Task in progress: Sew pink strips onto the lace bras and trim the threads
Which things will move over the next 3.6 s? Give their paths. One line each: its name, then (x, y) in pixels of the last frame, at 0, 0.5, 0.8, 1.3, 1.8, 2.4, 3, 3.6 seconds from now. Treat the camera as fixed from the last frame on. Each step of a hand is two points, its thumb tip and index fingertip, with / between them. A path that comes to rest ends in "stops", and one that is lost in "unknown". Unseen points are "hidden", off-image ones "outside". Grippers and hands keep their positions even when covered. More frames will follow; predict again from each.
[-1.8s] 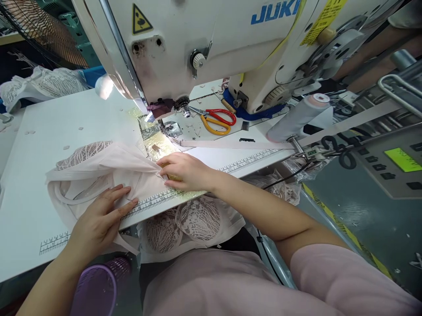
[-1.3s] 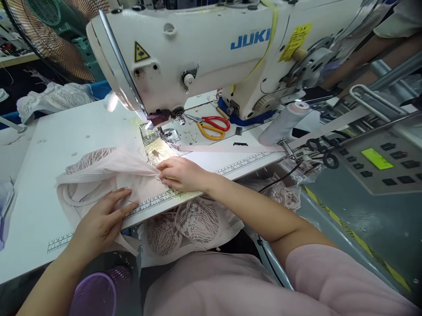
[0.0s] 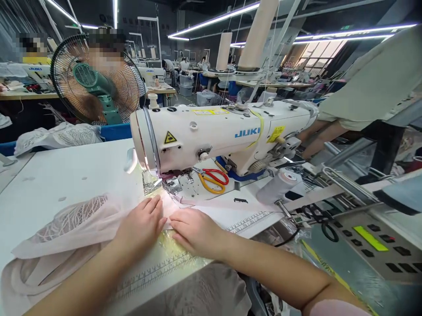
pale pink lace bra: (76, 233) (86, 223) (91, 220) (92, 214) (98, 211) (98, 209) (96, 209) (94, 207)
left hand: (164, 215)/(164, 202) (169, 204)/(160, 194) (169, 204)/(163, 195) (165, 204)/(163, 193) unknown

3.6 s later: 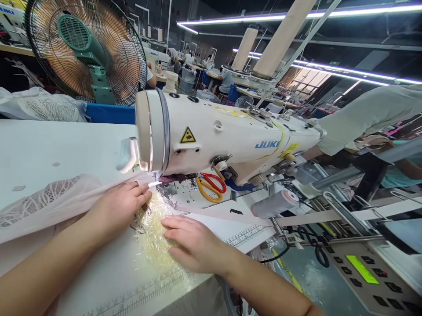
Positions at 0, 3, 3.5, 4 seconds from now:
pale pink lace bra: (63, 205) (83, 246) (57, 237) (55, 231)
left hand: (132, 199)/(150, 193) (145, 176)/(141, 181) (151, 225)/(162, 224) (144, 217)/(155, 207)
right hand: (171, 250)/(163, 243) (133, 270)/(118, 256) (135, 269)/(131, 261) (154, 256)/(147, 248)

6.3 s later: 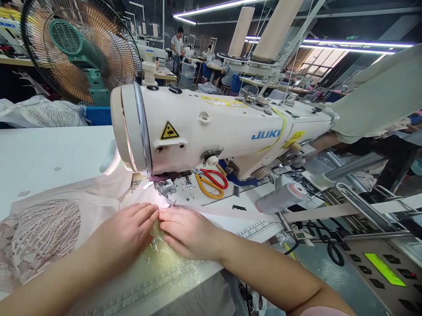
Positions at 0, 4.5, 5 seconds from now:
pale pink lace bra: (73, 219) hidden outside
red and yellow scissors: (209, 181) (165, 240) outside
right hand: (164, 238)/(158, 230) outside/(154, 249) outside

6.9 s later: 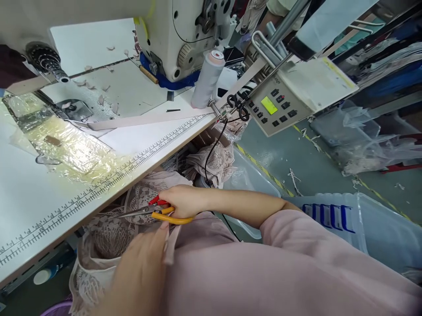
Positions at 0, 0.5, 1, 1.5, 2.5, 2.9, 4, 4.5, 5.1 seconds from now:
pale pink lace bra: (109, 255) (132, 248) (128, 252) (128, 248) (133, 237) (140, 245) (136, 244) (131, 243) (128, 248)
red and yellow scissors: (158, 211) (172, 204) (156, 213) (159, 213) (170, 204) (168, 212) (176, 202) (180, 210) (180, 210)
left hand: (157, 246)/(171, 220) (134, 232)/(125, 206) (131, 230)/(123, 208) (128, 226)/(135, 231) (111, 228)/(99, 220) (153, 223)/(156, 221) (140, 222)/(138, 226) (139, 215)/(137, 225) (140, 217)/(136, 224)
right hand: (170, 220)/(168, 209) (160, 235)/(163, 206) (144, 226)/(156, 212) (156, 222)/(156, 214) (160, 212)/(167, 203) (163, 221)/(167, 212) (172, 237)/(181, 205) (178, 243)/(186, 212) (179, 239)/(186, 212)

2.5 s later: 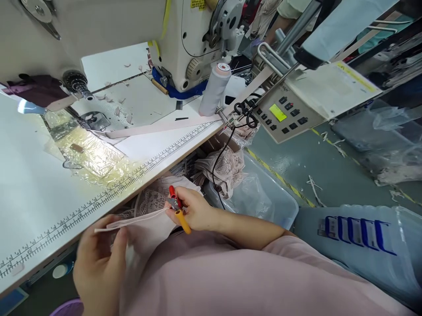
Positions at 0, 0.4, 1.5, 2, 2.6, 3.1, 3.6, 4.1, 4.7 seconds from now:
pale pink lace bra: (142, 239) (148, 247) (144, 246) (140, 244) (137, 248) (137, 248) (129, 265) (72, 270) (84, 255)
red and yellow scissors: (177, 209) (175, 216) (183, 207) (187, 215) (187, 215) (187, 213) (148, 228) (101, 207) (110, 207)
left hand: (122, 229)/(112, 220) (161, 226)/(163, 224) (148, 224)/(147, 229) (148, 218)/(146, 227) (148, 220)/(144, 226) (147, 219)/(147, 228) (136, 239)/(146, 240) (45, 254)/(53, 238) (61, 249)/(66, 239)
right hand: (167, 215)/(174, 207) (170, 225)/(174, 216) (178, 241)/(188, 210) (184, 248)/(193, 218) (185, 244)/(192, 217) (180, 230)/(195, 215) (134, 252)/(156, 225) (112, 209)/(109, 208) (119, 201)/(117, 204)

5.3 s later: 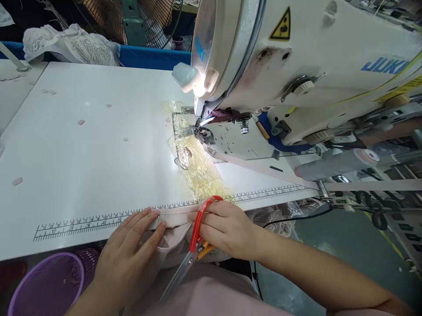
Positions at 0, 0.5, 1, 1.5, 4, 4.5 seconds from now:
pale pink lace bra: (168, 241) (180, 233) (176, 233) (172, 239) hidden hidden
red and yellow scissors: (196, 246) (205, 243) (203, 242) (203, 244) (200, 189) (226, 236)
right hand: (200, 229)/(197, 233) (207, 230)/(202, 226) (207, 227)/(200, 223) (207, 230)/(196, 219) (205, 197)/(206, 197) (237, 244)/(234, 239)

